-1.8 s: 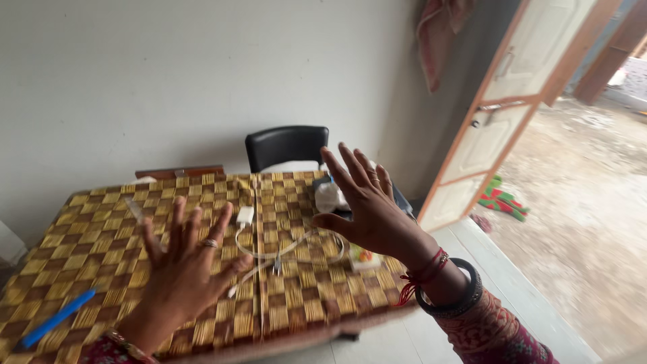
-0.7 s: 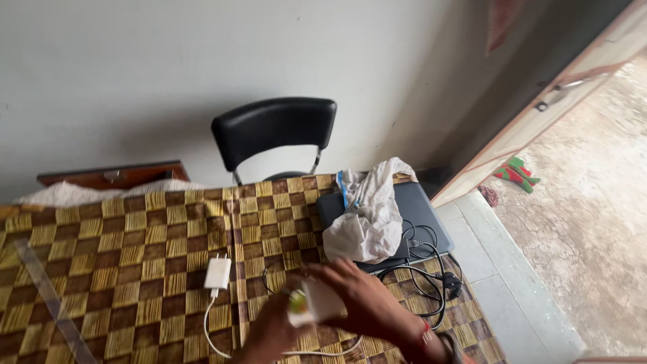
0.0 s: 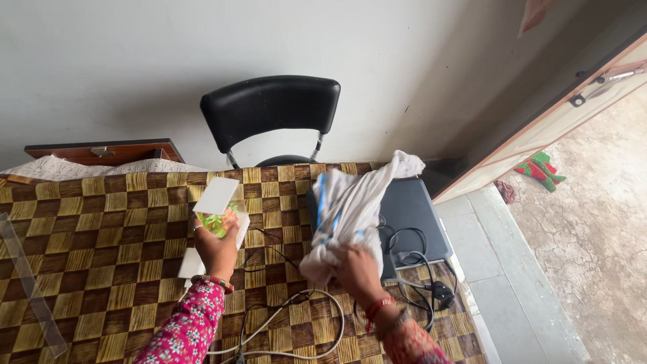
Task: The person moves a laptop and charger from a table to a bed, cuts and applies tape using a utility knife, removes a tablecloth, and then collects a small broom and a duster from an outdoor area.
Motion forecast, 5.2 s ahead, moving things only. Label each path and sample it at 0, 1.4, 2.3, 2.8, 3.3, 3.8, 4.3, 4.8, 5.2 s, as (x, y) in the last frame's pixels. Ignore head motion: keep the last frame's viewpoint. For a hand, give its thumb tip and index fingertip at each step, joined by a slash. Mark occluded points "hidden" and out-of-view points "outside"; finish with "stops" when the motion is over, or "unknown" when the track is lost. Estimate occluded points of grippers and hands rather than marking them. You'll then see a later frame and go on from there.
white cloth with blue trim: (349, 217) (303, 276) (358, 314) stops
white phone charger with cable: (192, 265) (195, 264) (252, 342) (593, 229) outside (513, 255) outside (306, 341) outside
left hand: (236, 224)/(207, 215) (206, 279)/(180, 258) (215, 277)/(216, 255) (156, 317)/(157, 300) (250, 285)/(255, 289) (190, 303)/(204, 299) outside/(293, 264) (250, 296)/(258, 274) (271, 354)/(269, 324)
right hand: (328, 268)/(327, 252) (320, 300)/(307, 274) (245, 317)/(229, 268) outside outside/(254, 271) (528, 225)/(543, 203) (317, 282)/(327, 242) (310, 280)/(323, 250) (273, 322)/(253, 333)

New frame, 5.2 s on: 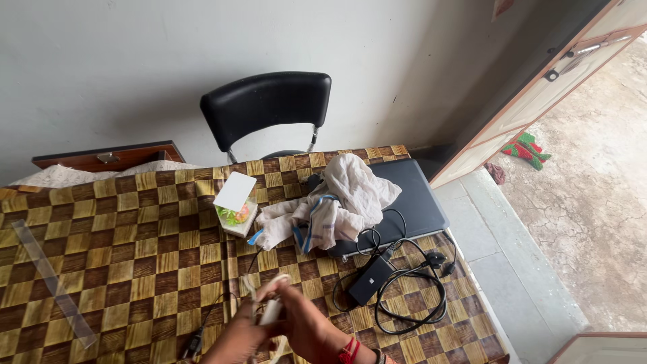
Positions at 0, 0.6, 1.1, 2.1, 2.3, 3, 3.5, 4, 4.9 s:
white cloth with blue trim: (334, 205) (335, 199) (342, 191) (318, 219) (319, 222) (268, 275) (266, 261) (246, 255) (246, 255)
white phone charger with cable: (270, 311) (243, 330) (267, 296) (255, 258) (268, 249) (245, 268) (257, 245) (314, 200) (311, 228)
dark Dell laptop: (406, 205) (406, 205) (406, 205) (406, 205) (406, 205) (406, 205) (406, 205) (374, 181) (391, 199)
black laptop power adapter with cord: (370, 280) (370, 280) (370, 280) (370, 280) (370, 280) (371, 259) (371, 184) outside outside
left hand: (280, 316)/(276, 294) (253, 337)/(253, 317) (281, 283)/(277, 283) (263, 243)/(258, 240) (284, 241)/(280, 230) (259, 304)/(251, 278) (280, 253)/(280, 232) (323, 207)/(298, 172) (324, 228)/(304, 227)
right hand: (280, 284)/(263, 296) (325, 227)/(352, 180) (344, 227)/(336, 206) (366, 285)/(330, 252) (364, 287)/(335, 256) (374, 290)/(361, 250) (363, 204)/(376, 181) (398, 188)/(414, 176) (418, 199)/(420, 217)

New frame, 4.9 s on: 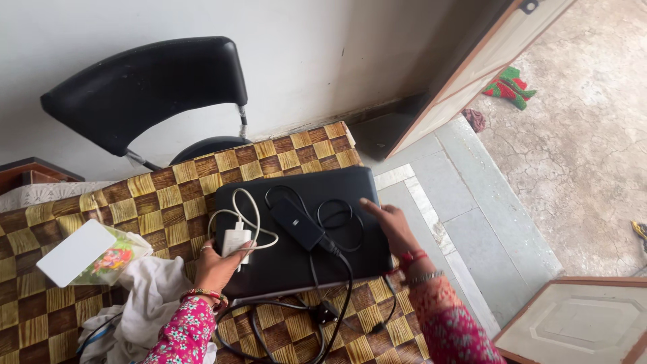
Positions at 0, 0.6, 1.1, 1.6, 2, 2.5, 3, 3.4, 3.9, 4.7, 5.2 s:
white phone charger with cable: (237, 245) (214, 286) (178, 343) outside outside outside outside outside outside outside outside
dark Dell laptop: (301, 233) (302, 315) outside outside outside outside outside outside outside outside outside
black laptop power adapter with cord: (297, 224) (297, 224) (297, 224) (297, 224) (297, 224) (297, 224) (297, 224) (297, 224) (297, 224) outside outside
left hand: (250, 246)/(232, 242) (232, 293)/(219, 293) (206, 332)/(205, 316) outside outside outside outside outside outside outside outside
right hand: (364, 201)/(370, 218) (368, 277)/(365, 273) outside/(396, 350) outside outside outside outside outside outside outside outside

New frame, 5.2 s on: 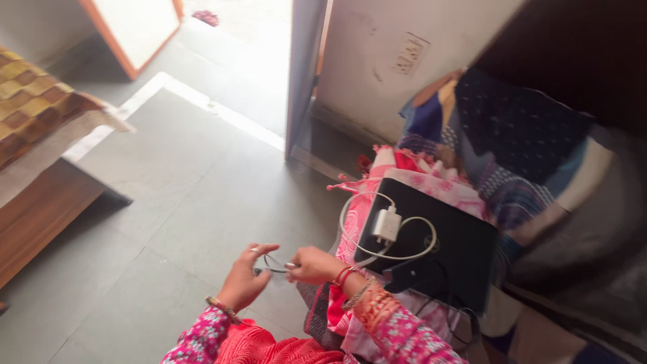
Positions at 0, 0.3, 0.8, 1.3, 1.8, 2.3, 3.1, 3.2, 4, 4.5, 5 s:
black laptop power adapter with cord: (414, 275) (419, 277) (444, 271) (414, 264) (400, 257) (387, 246) hidden hidden hidden hidden hidden
left hand: (265, 271)/(274, 248) (283, 254)/(281, 250) (267, 203)/(269, 208) (442, 86)/(461, 98) (417, 142)/(415, 154) (266, 180)/(257, 171) outside outside outside outside outside
right hand: (294, 276)/(296, 276) (342, 236)/(331, 236) (529, 211)/(513, 213) (524, 205)/(500, 191) (528, 188)/(510, 185) (391, 152)/(395, 135) outside outside outside outside outside

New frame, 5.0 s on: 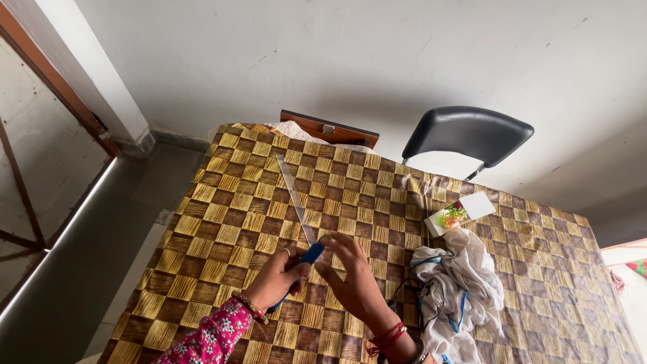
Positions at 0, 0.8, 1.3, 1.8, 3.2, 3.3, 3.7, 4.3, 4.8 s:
blue utility knife: (299, 269) (276, 251) (278, 256) (270, 261) (241, 279) (248, 279) (261, 275) (277, 268) (274, 264)
strip of clear tape: (296, 202) (296, 202) (296, 202) (296, 202) (299, 220) (295, 218) (298, 222) (292, 232) (300, 260)
left hand: (309, 265)/(311, 262) (275, 204)/(278, 234) (249, 197)/(287, 229) (248, 196)/(287, 233) (254, 240)/(252, 252) (260, 248)/(262, 250) (269, 247)/(277, 245) (282, 237)/(288, 235) (293, 234)/(292, 226)
right hand: (320, 261)/(326, 236) (302, 284)/(296, 302) (305, 290)/(299, 300) (298, 288)/(297, 280) (315, 278)/(327, 275) (318, 275)/(319, 279) (312, 276)/(319, 264) (296, 269)/(301, 249) (308, 270)/(314, 255)

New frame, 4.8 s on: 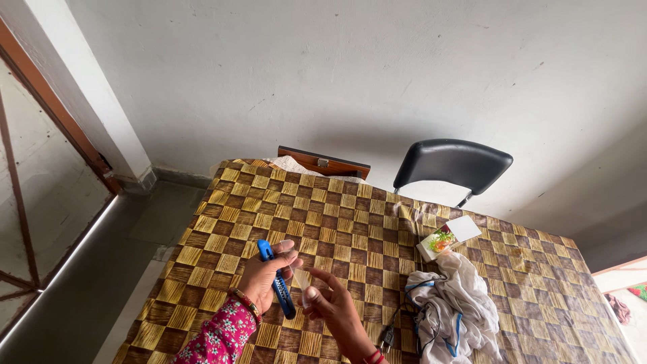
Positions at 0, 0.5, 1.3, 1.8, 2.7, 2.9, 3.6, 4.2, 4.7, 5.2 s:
blue utility knife: (277, 280) (292, 276) (291, 261) (315, 282) (345, 299) (343, 300) (323, 280) (318, 290) (344, 312) (329, 313)
strip of clear tape: (300, 278) (310, 268) (334, 284) (343, 273) (379, 275) (383, 277) (370, 276) (413, 297) (405, 300) (410, 273)
left hand: (292, 254)/(291, 246) (300, 242)/(308, 236) (285, 212)/(304, 216) (324, 229)/(344, 230) (350, 247)/(364, 225) (344, 241)/(362, 219) (319, 232)/(320, 207) (318, 236)/(335, 229) (374, 266)/(387, 287) (355, 263)/(357, 300)
right hand: (308, 287)/(312, 274) (329, 283)/(328, 267) (411, 307)/(363, 281) (423, 302)/(370, 283) (422, 272)/(376, 297) (426, 272)/(381, 299) (457, 287)/(409, 300) (450, 271)/(407, 287) (434, 254)/(385, 288) (467, 226)/(411, 263)

